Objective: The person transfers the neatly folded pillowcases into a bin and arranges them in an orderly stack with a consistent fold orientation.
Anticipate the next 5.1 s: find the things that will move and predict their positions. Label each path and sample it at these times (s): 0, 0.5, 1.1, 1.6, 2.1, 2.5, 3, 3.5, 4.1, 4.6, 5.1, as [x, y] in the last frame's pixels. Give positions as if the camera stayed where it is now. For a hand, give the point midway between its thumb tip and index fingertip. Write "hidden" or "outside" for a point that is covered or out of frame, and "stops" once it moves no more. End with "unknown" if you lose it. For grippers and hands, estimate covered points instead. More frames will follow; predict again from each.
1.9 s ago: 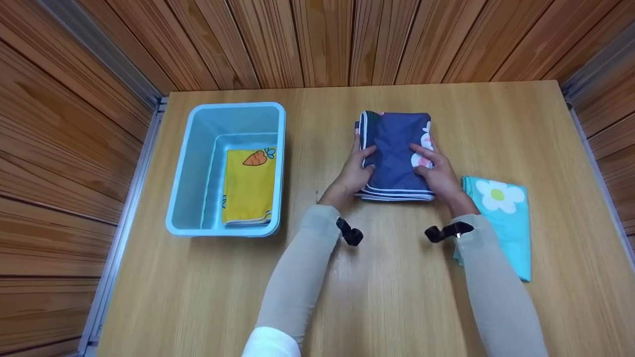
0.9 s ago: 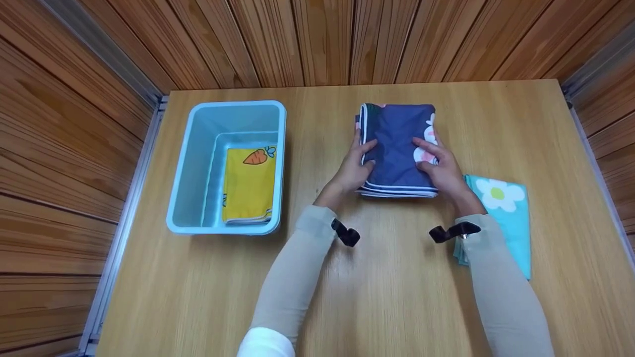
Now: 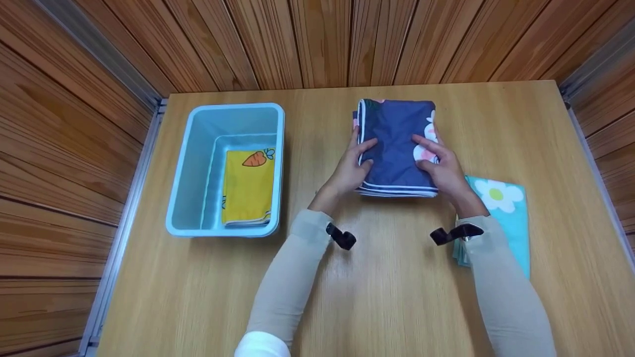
right hand: [421, 148] [423, 147] [424, 144] [426, 144] [427, 143] [428, 142] [430, 140] stops

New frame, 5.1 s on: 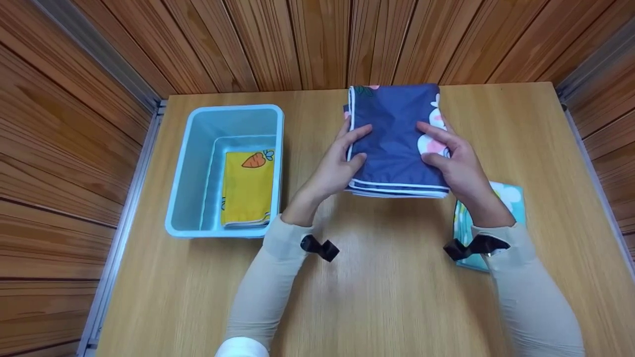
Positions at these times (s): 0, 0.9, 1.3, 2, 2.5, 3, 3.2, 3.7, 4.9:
navy blue folded pillowcase with rabbit print: [395, 140] [384, 141] [378, 139] [363, 141] [352, 142] [341, 141] [336, 142] [325, 143] [289, 149]
left hand: [373, 140] [361, 141] [355, 142] [341, 144] [330, 145] [318, 146] [313, 147] [301, 150] [263, 155]
right hand: [426, 138] [414, 138] [408, 138] [392, 139] [382, 139] [371, 139] [365, 140] [351, 141] [317, 146]

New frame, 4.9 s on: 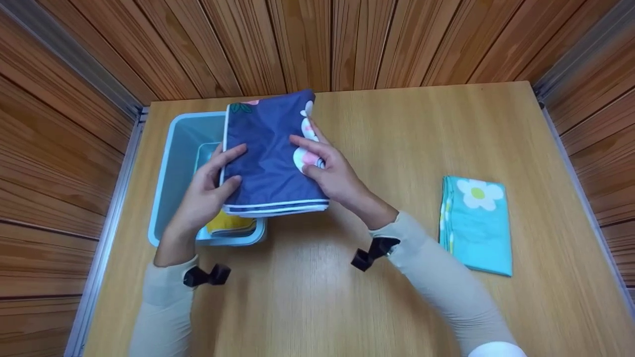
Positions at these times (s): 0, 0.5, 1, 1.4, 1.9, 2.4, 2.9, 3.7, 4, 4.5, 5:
navy blue folded pillowcase with rabbit print: [273, 155] [257, 159] [242, 165] [227, 170] [219, 172] [213, 173] [211, 176] [218, 180] [227, 189] stops
left hand: [247, 162] [229, 167] [210, 172] [200, 175] [191, 175] [181, 177] [179, 179] [179, 178] [177, 175] [182, 171] [196, 165]
right hand: [301, 151] [283, 157] [264, 163] [252, 168] [241, 170] [236, 174] [232, 177] [239, 177] [243, 176] [248, 170] [261, 164]

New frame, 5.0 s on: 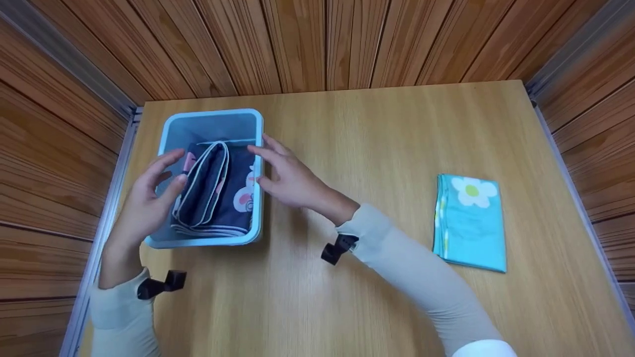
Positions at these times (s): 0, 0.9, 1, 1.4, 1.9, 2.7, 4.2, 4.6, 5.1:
left hand: [190, 165] [241, 170] [249, 171] [278, 175] [302, 182] [338, 196] [396, 201] [408, 203] [424, 206]
right hand: [256, 163] [291, 166] [298, 165] [322, 173] unknown

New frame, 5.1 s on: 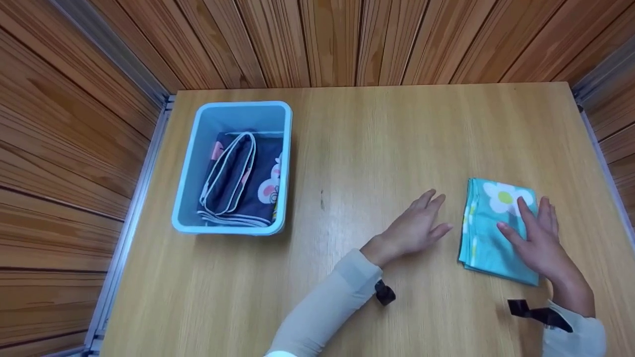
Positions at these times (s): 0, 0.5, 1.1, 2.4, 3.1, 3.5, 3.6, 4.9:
left hand: [453, 211] [469, 218] [478, 222] [481, 218] [483, 215] [483, 218] [482, 217] [480, 222]
right hand: [516, 211] [530, 216] [533, 217] [542, 217] [543, 221] [531, 221] [530, 221] [504, 226]

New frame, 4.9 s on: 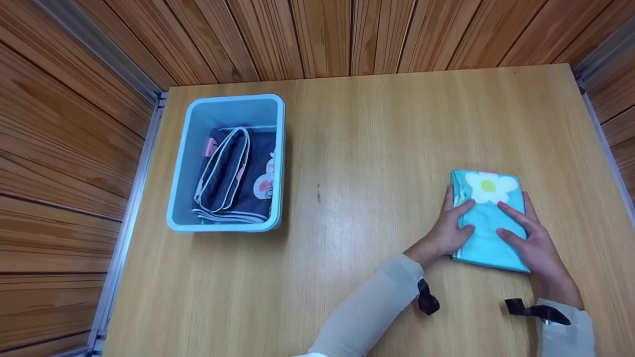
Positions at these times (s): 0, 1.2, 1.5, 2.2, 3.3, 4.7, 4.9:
turquoise folded pillowcase with white flower: [489, 220] [488, 219] [486, 215] [487, 210] [480, 198] [458, 182] [454, 179]
left hand: [480, 211] [480, 209] [477, 206] [478, 198] [468, 186] [446, 171] [443, 170]
right hand: [505, 214] [507, 211] [506, 209] [507, 204] [499, 192] [477, 175] [474, 173]

